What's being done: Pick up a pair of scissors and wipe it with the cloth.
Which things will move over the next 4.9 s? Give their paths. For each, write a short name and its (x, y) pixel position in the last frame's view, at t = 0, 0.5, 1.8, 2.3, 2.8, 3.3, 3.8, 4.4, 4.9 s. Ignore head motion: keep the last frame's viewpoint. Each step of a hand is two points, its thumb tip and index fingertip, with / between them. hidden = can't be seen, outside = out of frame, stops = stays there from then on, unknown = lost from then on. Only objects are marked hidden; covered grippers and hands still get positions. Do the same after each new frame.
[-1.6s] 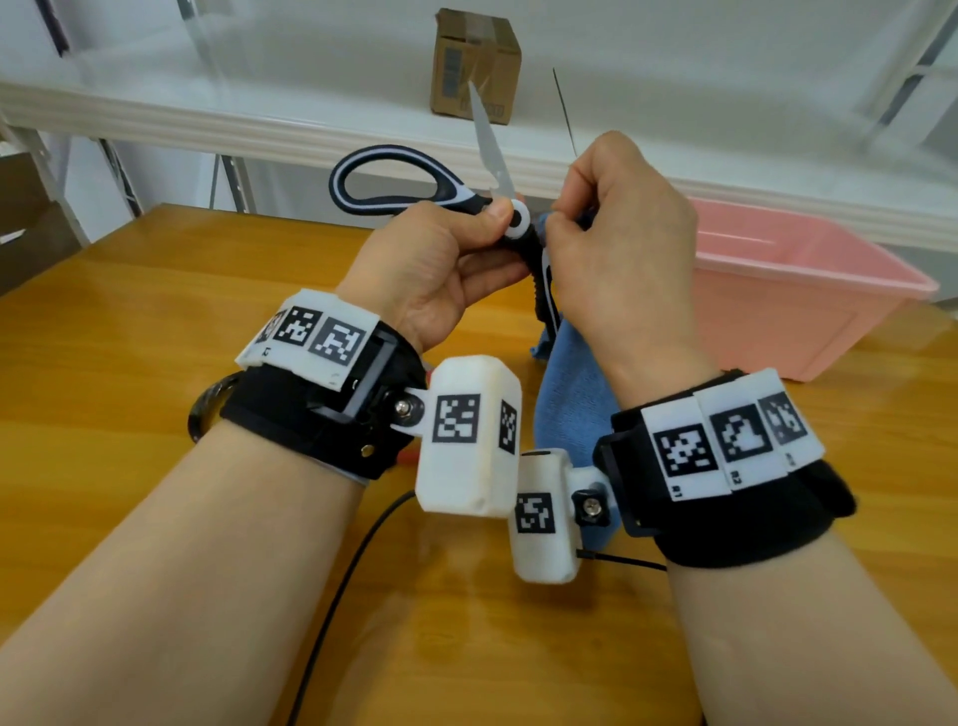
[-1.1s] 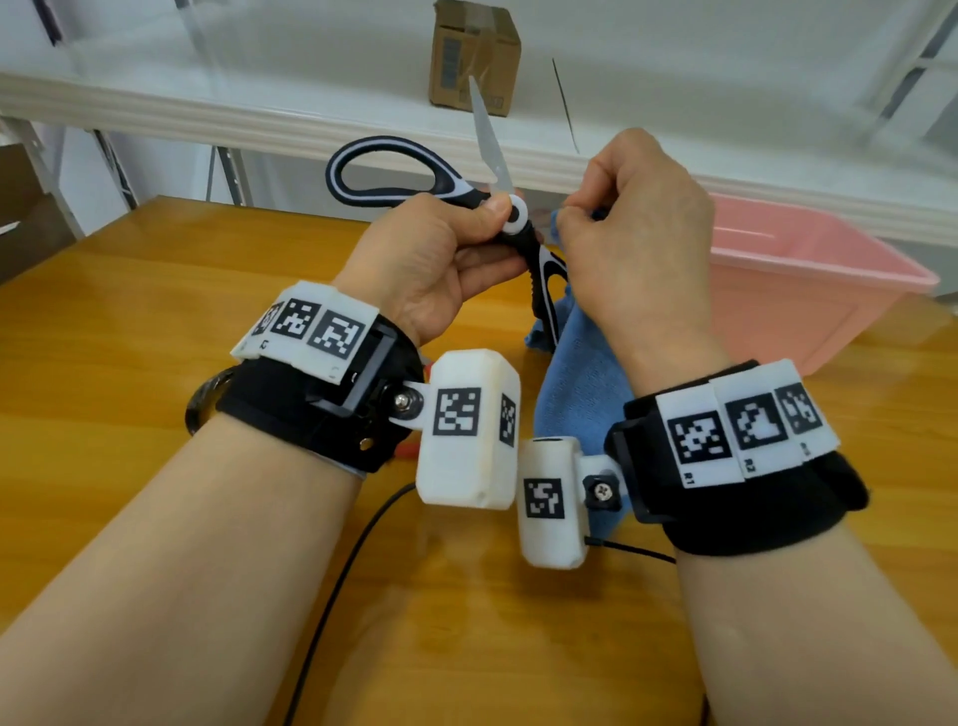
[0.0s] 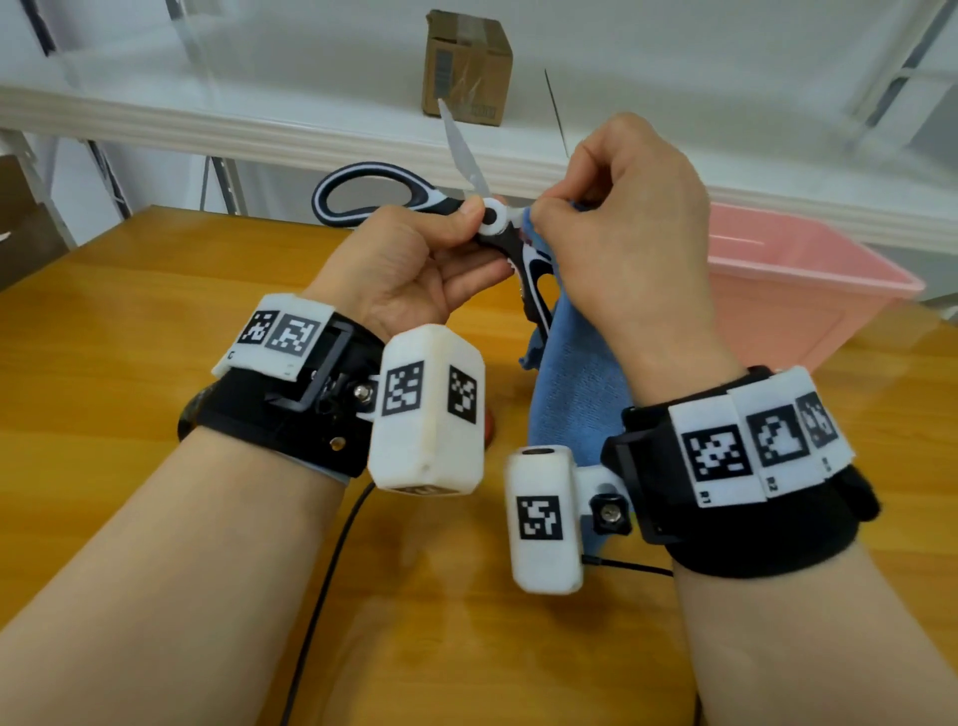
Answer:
black and white scissors: (491, 216) (467, 207) (497, 223) (496, 221) (477, 216) (463, 208) (483, 213) (499, 224) (504, 223)
blue cloth: (576, 382) (561, 370) (546, 387) (553, 388) (567, 376) (572, 381) (562, 391) (561, 393) (570, 390)
left hand: (487, 213)/(504, 215) (465, 204)/(481, 205) (496, 218)/(510, 214) (490, 212)/(507, 214) (483, 219)/(491, 210) (465, 209)/(474, 204) (489, 213)/(502, 207) (511, 227)/(522, 222) (510, 226)/(523, 221)
right hand: (560, 203)/(570, 194) (584, 162)/(610, 147) (559, 218)/(541, 202) (581, 213)/(573, 196) (592, 191)/(591, 168) (660, 207)/(629, 167) (546, 220)/(534, 197) (562, 216)/(562, 184) (582, 212)/(587, 192)

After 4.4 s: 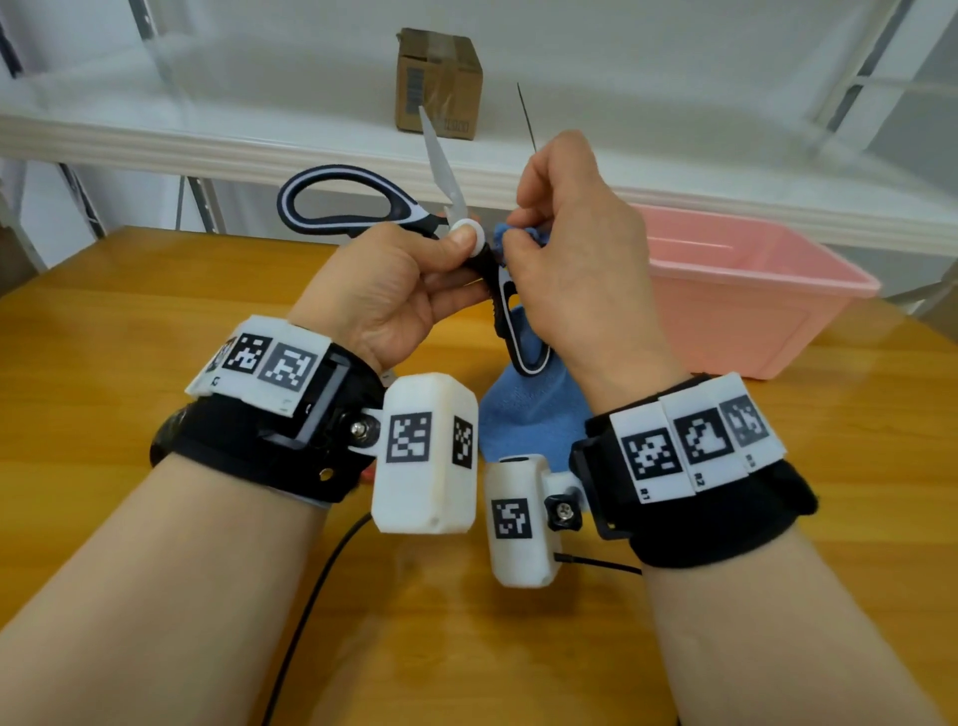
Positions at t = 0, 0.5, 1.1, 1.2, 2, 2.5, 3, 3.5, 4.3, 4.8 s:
black and white scissors: (467, 237) (471, 236) (464, 233) (464, 231) (431, 224) (459, 228) (441, 235) (437, 253) (452, 286) (427, 286)
blue cloth: (534, 401) (543, 397) (551, 391) (549, 395) (560, 370) (555, 389) (553, 382) (558, 356) (544, 395) (548, 396)
left hand: (479, 240)/(490, 234) (478, 239)/(490, 233) (467, 235)/(478, 228) (471, 233)/(485, 224) (436, 222)/(445, 218) (462, 226)/(474, 222) (442, 233)/(454, 229) (450, 248)/(453, 242) (471, 285)/(480, 282) (444, 284)/(444, 280)
right hand: (528, 227)/(525, 197) (547, 223)/(550, 204) (572, 220)/(569, 205) (560, 215)/(555, 202) (569, 183)/(573, 162) (575, 227)/(561, 210) (573, 221)/(562, 204) (587, 218)/(576, 198) (468, 297)/(480, 284) (493, 313)/(513, 292)

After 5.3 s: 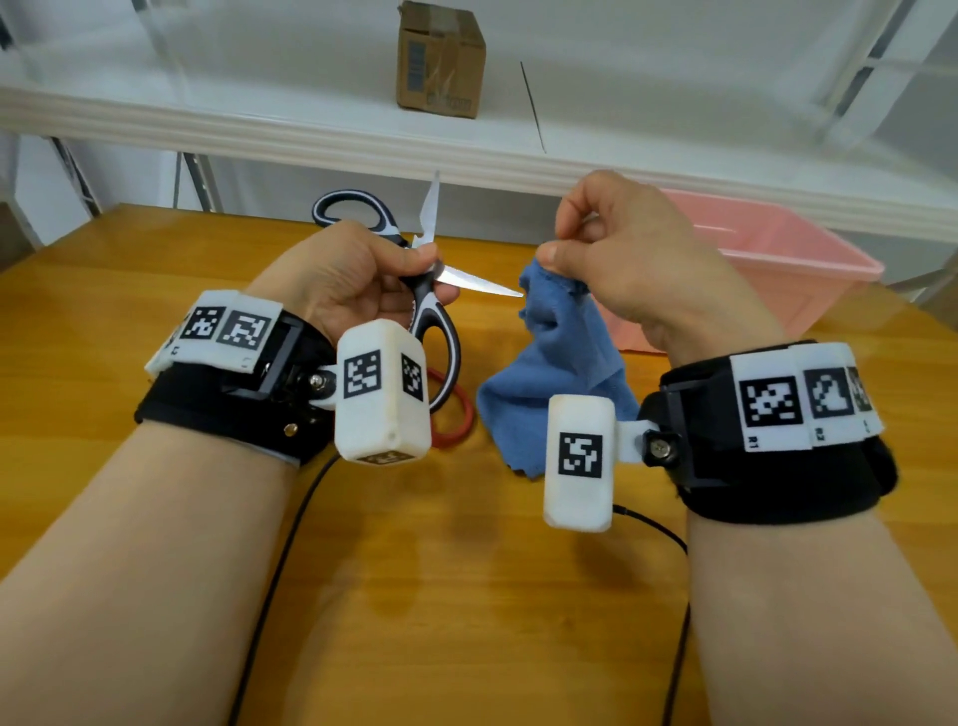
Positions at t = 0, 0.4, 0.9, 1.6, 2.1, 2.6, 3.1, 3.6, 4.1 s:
black and white scissors: (422, 262) (433, 263) (460, 274) (469, 283) (479, 278) (466, 279) (466, 266) (456, 253) (478, 277)
blue cloth: (554, 364) (551, 363) (551, 359) (534, 384) (530, 379) (532, 377) (534, 368) stops
left hand: (438, 260)/(441, 256) (436, 242)/(458, 256) (460, 266)/(478, 268) (478, 298)/(494, 273) (487, 292)/(497, 263) (476, 292)/(490, 272) (473, 277)/(494, 256) (464, 264)/(482, 254) (480, 293)/(499, 276)
right hand: (538, 248)/(557, 233) (516, 229)/(530, 212) (504, 239)/(502, 220) (492, 247)/(476, 243) (505, 232)/(495, 225) (480, 240)/(469, 239) (499, 207)/(491, 205) (487, 220)/(475, 216) (524, 219)/(504, 222)

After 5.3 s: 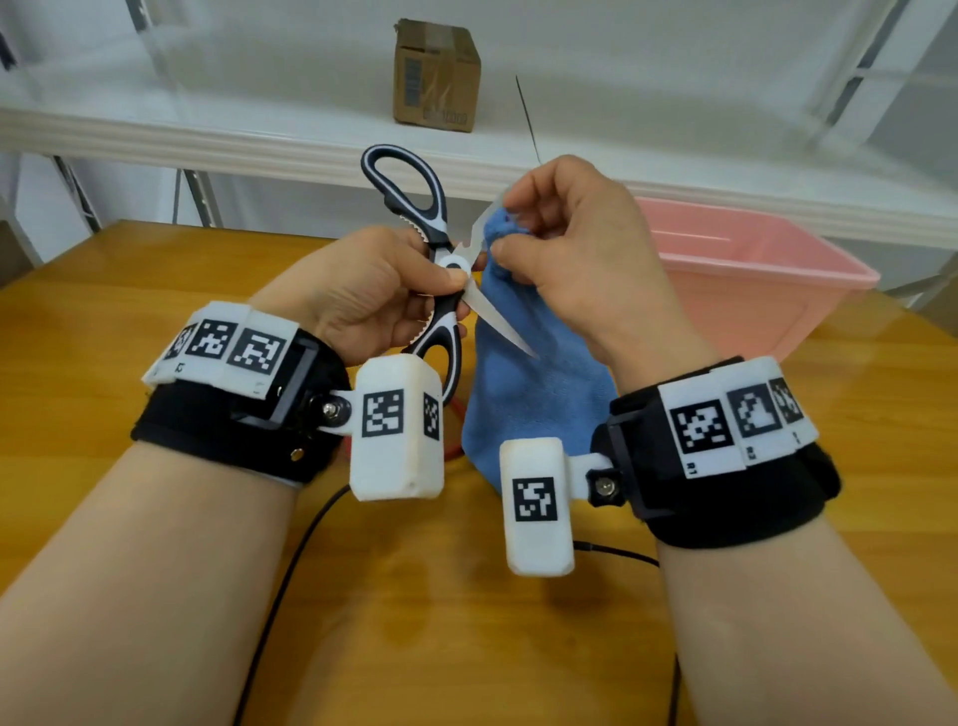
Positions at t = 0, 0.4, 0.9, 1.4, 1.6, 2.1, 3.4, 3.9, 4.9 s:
black and white scissors: (455, 272) (479, 294) (475, 301) (464, 283) (456, 276) (459, 284) (480, 299) (480, 304) (476, 312)
blue cloth: (534, 374) (539, 376) (537, 379) (538, 366) (542, 353) (527, 384) (535, 381) (535, 378) (538, 367)
left hand: (464, 282)/(484, 264) (489, 308)/(508, 269) (484, 311)/(504, 276) (473, 297)/(495, 259) (466, 289)/(496, 259) (471, 297)/(493, 283) (489, 314)/(513, 279) (490, 319)/(517, 286) (481, 328)/(507, 289)
right hand: (502, 246)/(501, 215) (515, 234)/(504, 226) (519, 232)/(504, 229) (528, 203)/(530, 191) (562, 188)/(572, 173) (477, 257)/(483, 237) (526, 230)/(522, 220) (530, 230)/(531, 223) (553, 213)/(555, 203)

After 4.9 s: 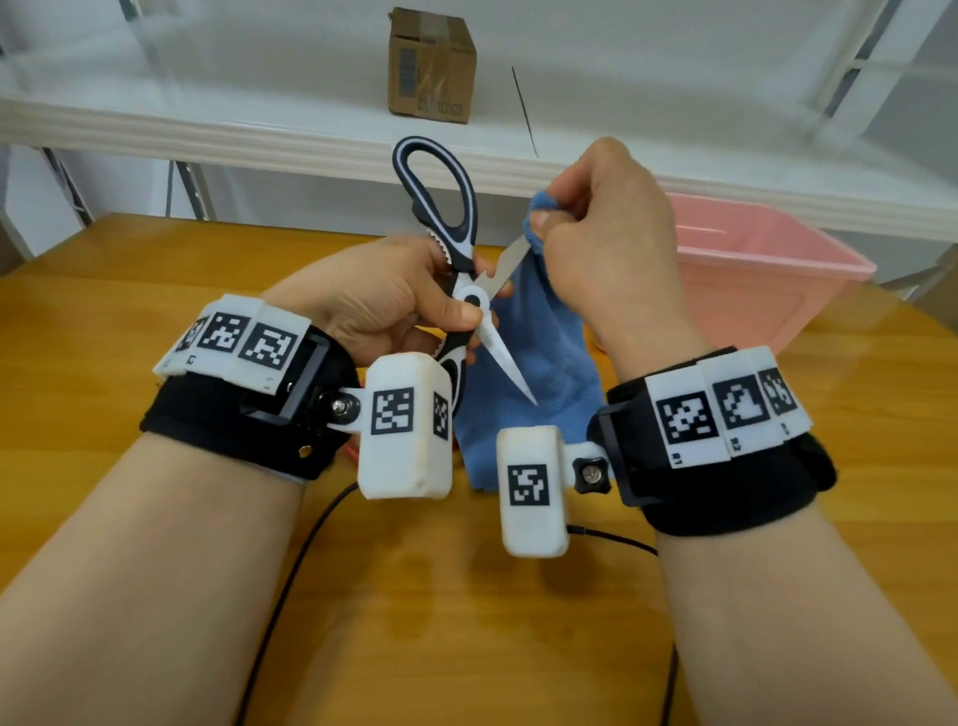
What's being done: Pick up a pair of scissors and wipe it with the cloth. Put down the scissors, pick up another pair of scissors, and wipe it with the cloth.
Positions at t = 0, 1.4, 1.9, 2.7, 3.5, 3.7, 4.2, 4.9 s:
black and white scissors: (472, 304) (454, 293) (425, 263) (462, 292) (338, 175) (353, 173) (458, 159) (515, 193)
blue cloth: (534, 359) (524, 341) (510, 328) (511, 355) (486, 400) (495, 395) (492, 387) (492, 387)
left hand: (476, 320)/(503, 280) (479, 317)/(513, 294) (445, 295)/(479, 269) (476, 326)/(505, 305) (391, 218)/(413, 197) (413, 215)/(422, 195) (346, 170)/(350, 163) (446, 257)/(442, 237)
right hand: (549, 204)/(550, 193) (534, 224)/(592, 201) (534, 195)/(578, 152) (511, 245)/(548, 197) (433, 347)/(444, 328) (448, 318)/(437, 318) (505, 242)/(503, 237) (513, 213)/(519, 198)

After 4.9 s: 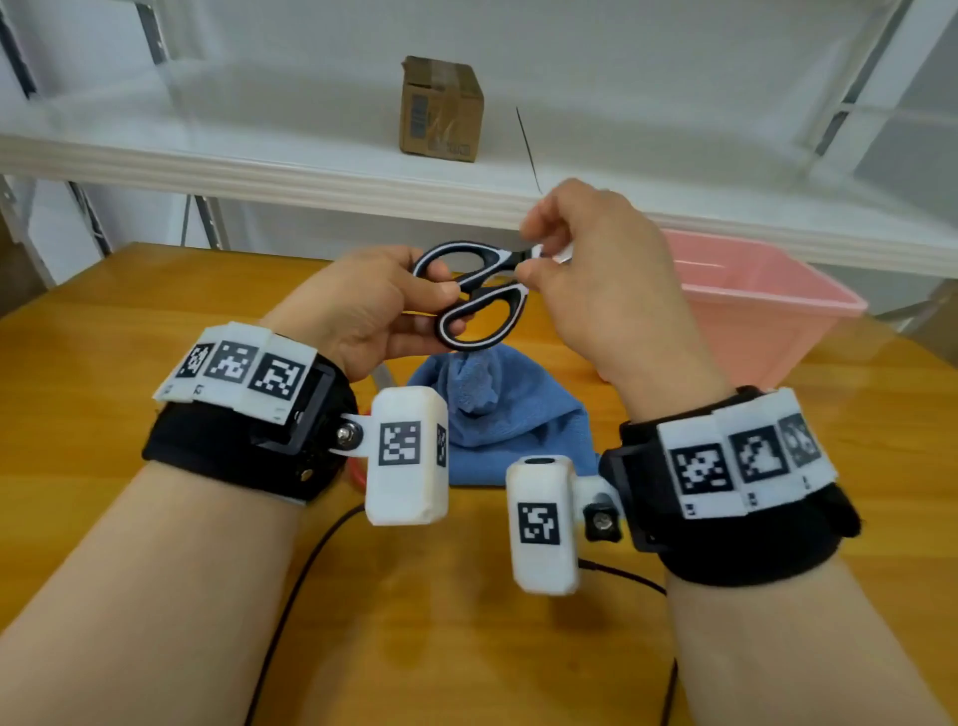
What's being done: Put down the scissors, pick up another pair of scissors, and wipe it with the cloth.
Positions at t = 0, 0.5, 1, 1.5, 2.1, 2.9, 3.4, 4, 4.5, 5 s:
black and white scissors: (530, 262) (629, 350) (635, 406) (665, 438) (665, 438) (665, 438) (665, 438) (665, 438) (665, 438) hidden
blue cloth: (501, 416) (501, 416) (501, 416) (501, 416) (492, 431) (502, 423) (489, 391) (468, 404) stops
red-handled scissors: (359, 467) (359, 467) (359, 467) (359, 467) (359, 467) (396, 402) (404, 300) (407, 314) (382, 297) (311, 301)
left hand: (455, 292)/(452, 273) (480, 251)/(495, 277) (444, 266)/(461, 272) (413, 253)/(429, 259) (335, 304)/(345, 305) (341, 325)/(352, 326) (373, 324)/(392, 329) (344, 295)/(360, 313) (346, 272)/(384, 278) (325, 293)/(330, 295)
right hand: (520, 252)/(525, 239) (580, 365)/(561, 313) (645, 431)/(621, 397) (585, 362)/(579, 353) (432, 386)/(436, 397) (433, 387)/(440, 396) (442, 319)/(420, 299) (445, 329)/(426, 349) (423, 313)/(398, 327) (469, 285)/(463, 294)

